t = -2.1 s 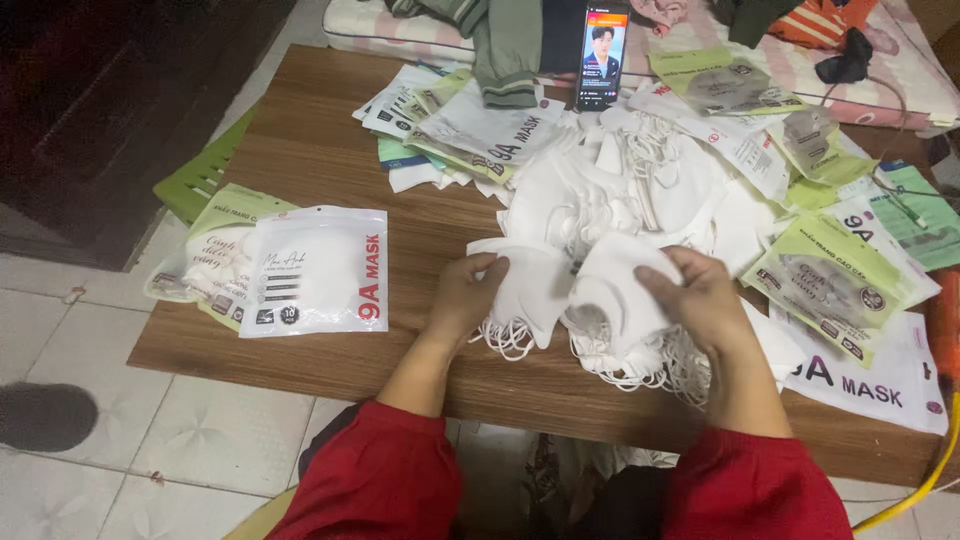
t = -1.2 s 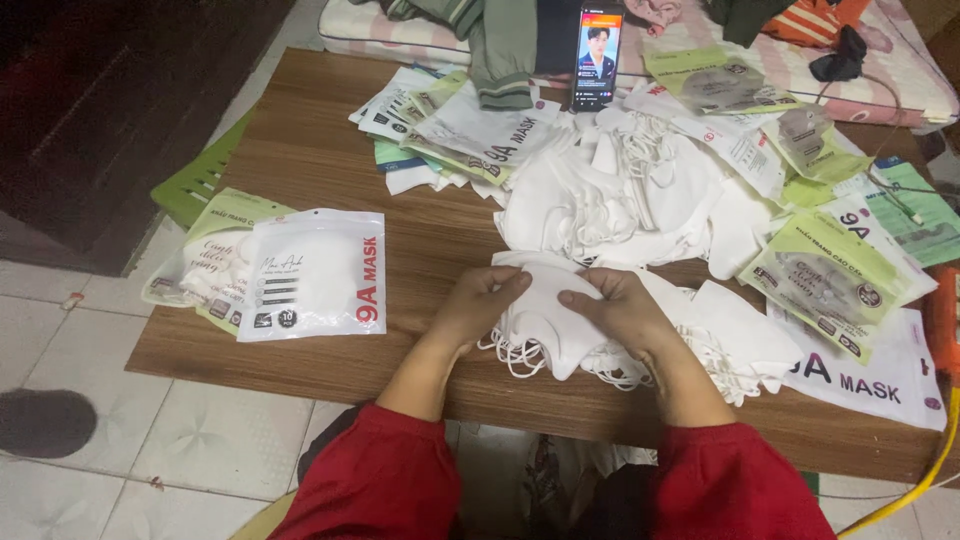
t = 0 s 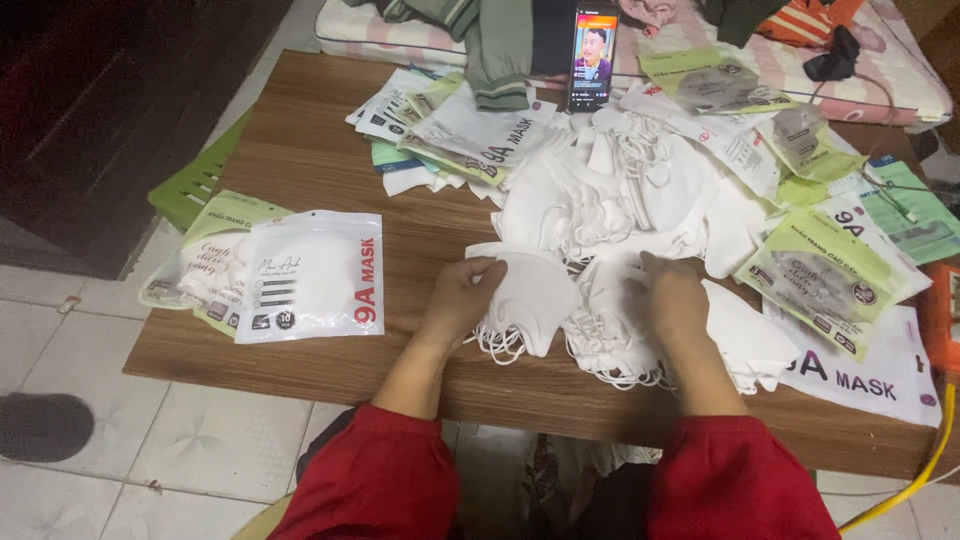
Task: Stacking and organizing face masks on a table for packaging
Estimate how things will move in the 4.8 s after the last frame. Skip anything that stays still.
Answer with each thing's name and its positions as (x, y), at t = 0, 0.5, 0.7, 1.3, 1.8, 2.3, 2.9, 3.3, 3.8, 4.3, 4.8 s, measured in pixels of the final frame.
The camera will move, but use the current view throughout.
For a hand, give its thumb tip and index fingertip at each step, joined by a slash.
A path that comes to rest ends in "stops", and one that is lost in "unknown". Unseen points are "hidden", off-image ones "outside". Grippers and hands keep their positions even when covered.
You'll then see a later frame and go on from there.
stack of white face masks: (526, 297) (526, 298) (526, 298) (524, 308) (540, 313) (540, 313) (540, 312) (535, 304) (528, 301) (532, 312) (541, 316)
white folded face mask: (619, 297) (620, 299) (618, 303) (566, 314) (555, 321) (555, 323) (549, 315) (542, 307) (534, 304) hidden hidden
white folded face mask: hidden hidden hidden hidden hidden hidden hidden (621, 297) (630, 281) (562, 320) (556, 320)
left hand: (507, 265)/(513, 266) (509, 266)/(511, 268) (508, 266)/(511, 267) (521, 274)/(524, 274) (525, 275)/(533, 277) (526, 273)/(537, 279) (523, 278)/(523, 278) (513, 269)/(515, 269) (505, 265)/(506, 267) (524, 273)/(525, 275) (527, 270)/(532, 277)
right hand: (637, 287)/(645, 256) (632, 301)/(645, 270) (640, 293)/(640, 277) (581, 282)/(582, 274) (558, 291)/(562, 283) (550, 293)/(556, 286) (578, 279)/(577, 274) (620, 302)/(645, 270) (664, 257)/(665, 250) (569, 293)/(572, 292) (559, 292)/(564, 290)

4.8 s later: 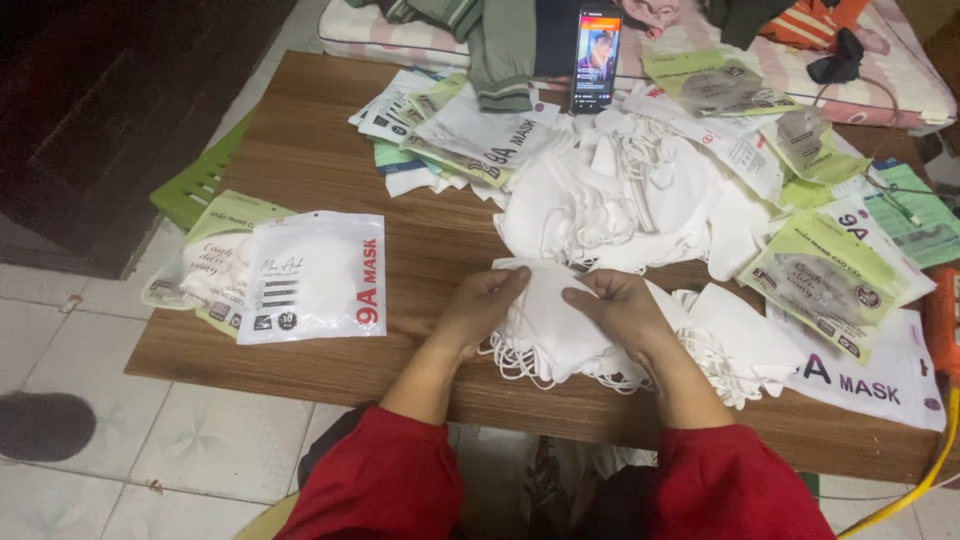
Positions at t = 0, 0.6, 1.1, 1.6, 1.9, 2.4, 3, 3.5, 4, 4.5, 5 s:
stack of white face masks: (543, 318) (530, 299) (537, 305) (538, 311) (539, 318) (541, 315) (547, 308) (528, 296) (529, 298) (530, 310) (518, 295)
white folded face mask: (558, 322) (538, 301) (544, 306) (544, 311) hidden hidden hidden hidden hidden hidden hidden
white folded face mask: hidden (620, 304) (623, 301) (624, 262) (575, 316) (553, 315) (554, 305) (534, 293) (535, 295) hidden hidden
white folded face mask: hidden hidden hidden hidden hidden hidden hidden (618, 305) (620, 300) (581, 321) (524, 292)
left hand: (529, 272)/(534, 279) (515, 269)/(513, 267) (519, 272)/(519, 271) (522, 281)/(517, 279) (529, 278)/(519, 270) (533, 281)/(536, 276) (539, 294)/(544, 245) (507, 281)/(522, 263) (513, 283)/(523, 267) (541, 278)/(537, 278) (512, 263)/(511, 263)
right hand: (561, 294)/(566, 292) (632, 301)/(646, 278) (649, 301)/(650, 277) (663, 254)/(666, 245) (586, 290)/(587, 281) (563, 294)/(566, 287) (557, 306)/(562, 288) (618, 310)/(638, 280) (638, 295)/(648, 261) (590, 300)/(589, 291) (625, 296)/(632, 274)

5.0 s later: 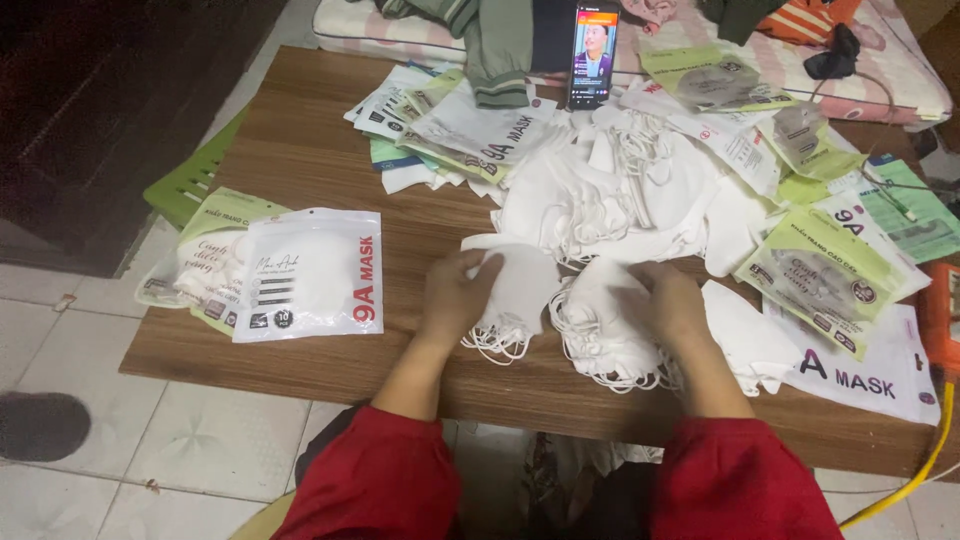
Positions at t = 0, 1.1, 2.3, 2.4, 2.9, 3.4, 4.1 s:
stack of white face masks: (514, 291) (526, 302) (539, 304) (529, 298) (525, 297) (519, 294) (535, 312)
white folded face mask: (612, 300) (578, 320) (548, 307) (535, 300) (531, 298) (525, 294) hidden
white folded face mask: hidden hidden hidden (610, 299) (611, 295) (615, 290) (553, 315)
left hand: (508, 260)/(507, 259) (516, 269)/(526, 267) (515, 269)/(525, 271) (511, 267)/(519, 266) (506, 261)/(514, 262) (500, 261)/(506, 259) (525, 276)/(534, 273)
right hand: (621, 292)/(628, 270) (594, 293)/(593, 281) (592, 274)/(592, 263) (614, 280)/(625, 265) (631, 291)/(637, 261) (640, 265)/(645, 253) (567, 287)/(571, 279)

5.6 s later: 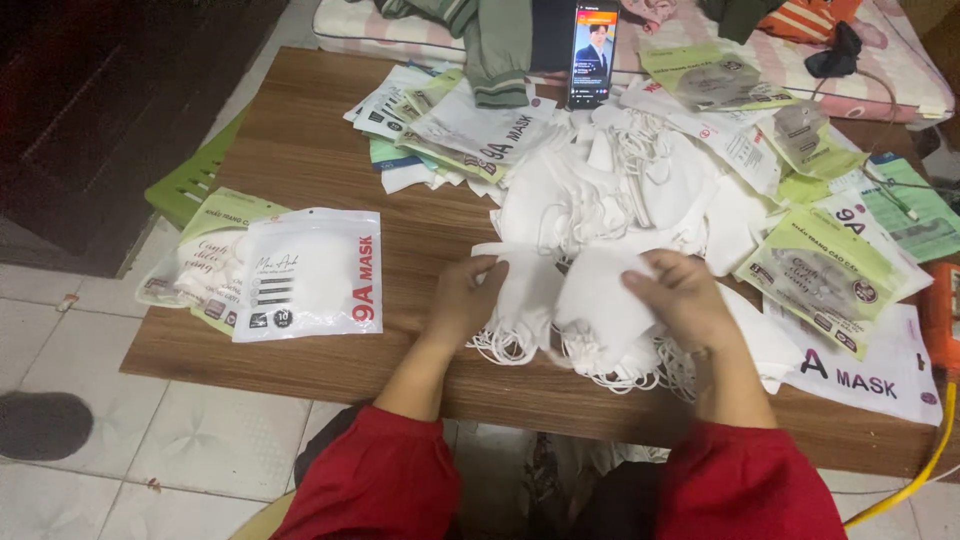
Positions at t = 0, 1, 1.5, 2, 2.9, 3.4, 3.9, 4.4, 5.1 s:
stack of white face masks: (519, 299) (539, 314) (532, 305) (533, 305) (528, 313) (539, 317) (544, 318) (537, 306) (531, 308)
white folded face mask: (603, 297) (553, 315) (539, 304) (540, 304) hidden hidden hidden hidden hidden
white folded face mask: hidden hidden (608, 305) (608, 300) (578, 314) (556, 317) (557, 319) (546, 304) (537, 305)
left hand: (512, 268)/(516, 265) (537, 284)/(536, 276) (516, 272)/(518, 269) (516, 269)/(517, 266) (520, 276)/(523, 272) (530, 279)/(531, 274) (548, 296)/(543, 282) (517, 270)/(518, 264) (518, 277)/(514, 272)
right hand: (617, 277)/(620, 266) (558, 297)/(562, 292) (609, 279)/(620, 264) (608, 311)/(631, 263) (583, 293)/(582, 291) (562, 300)/(566, 298) (557, 298)/(561, 299) (607, 307)/(620, 281) (634, 276)/(634, 264)

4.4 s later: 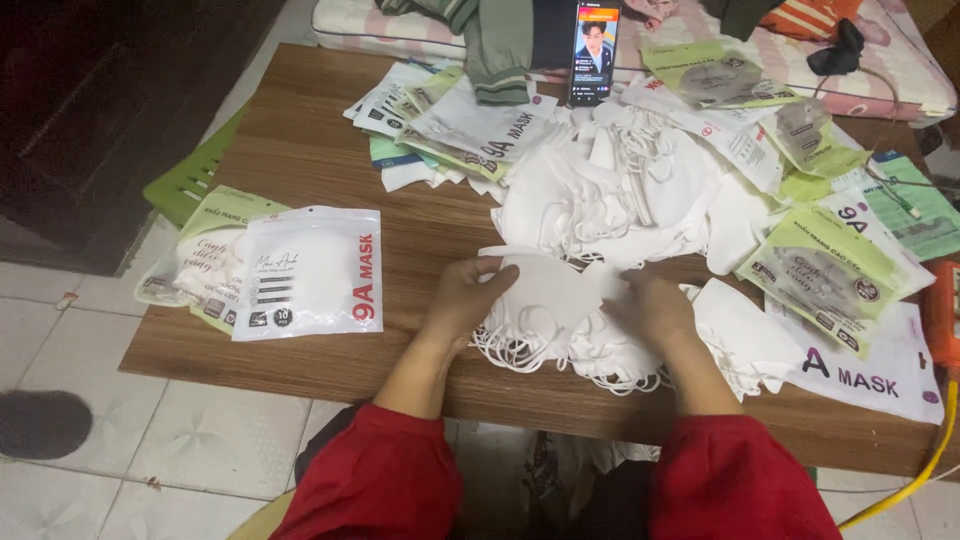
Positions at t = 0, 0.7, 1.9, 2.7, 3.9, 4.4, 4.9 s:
white folded face mask: (609, 312) (611, 296) (561, 320) (551, 304) (527, 290) hidden hidden
white folded face mask: hidden hidden hidden (614, 328) (617, 274) (559, 319) (548, 308)
left hand: (517, 268)/(518, 263) (518, 276)/(514, 271) (545, 286)/(546, 271) (517, 292)/(534, 271) (517, 266)/(517, 261) (550, 290)/(545, 286) (518, 274)/(523, 274)
right hand: (607, 306)/(620, 279) (634, 275)/(635, 262) (559, 292)/(564, 285) (606, 273)/(615, 264) (635, 259)/(641, 252) (560, 297)/(564, 289) (599, 275)/(601, 262)

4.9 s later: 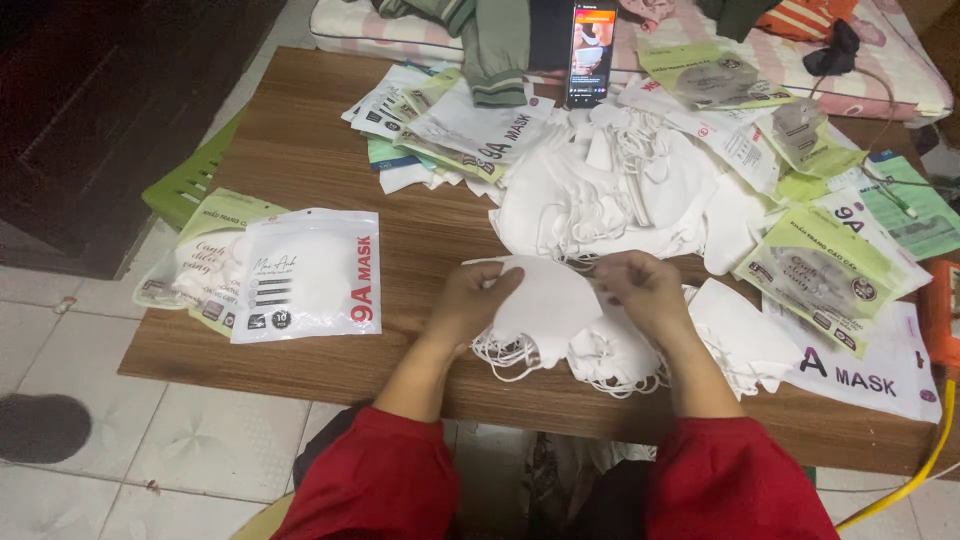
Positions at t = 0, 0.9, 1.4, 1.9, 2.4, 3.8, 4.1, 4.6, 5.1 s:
stack of white face masks: (538, 309) (533, 303) (524, 300) (519, 297) (533, 307) (532, 300) stops
white folded face mask: (546, 307) (539, 300) (532, 297) (525, 293) hidden hidden hidden hidden hidden
white folded face mask: (617, 339) (617, 339) (605, 319) (609, 300) (558, 308) (541, 297) (538, 296) stops
white folded face mask: hidden hidden hidden hidden hidden (605, 337) (606, 336) (622, 311) (634, 308)
left hand: (516, 274)/(520, 274) (517, 266)/(517, 269) (508, 265)/(509, 266) (501, 263)/(505, 262) (515, 267)/(523, 274) (500, 264)/(507, 260) (503, 263)/(505, 259) (502, 261)/(505, 258) (508, 263)/(513, 261)
right hand: (597, 274)/(598, 262) (593, 317)/(609, 293) (602, 306)/(618, 281) (625, 274)/(629, 263) (570, 281)/(576, 277) (606, 323)/(605, 300) (614, 318)/(614, 304) (647, 288)/(640, 277) (661, 278)/(657, 267)

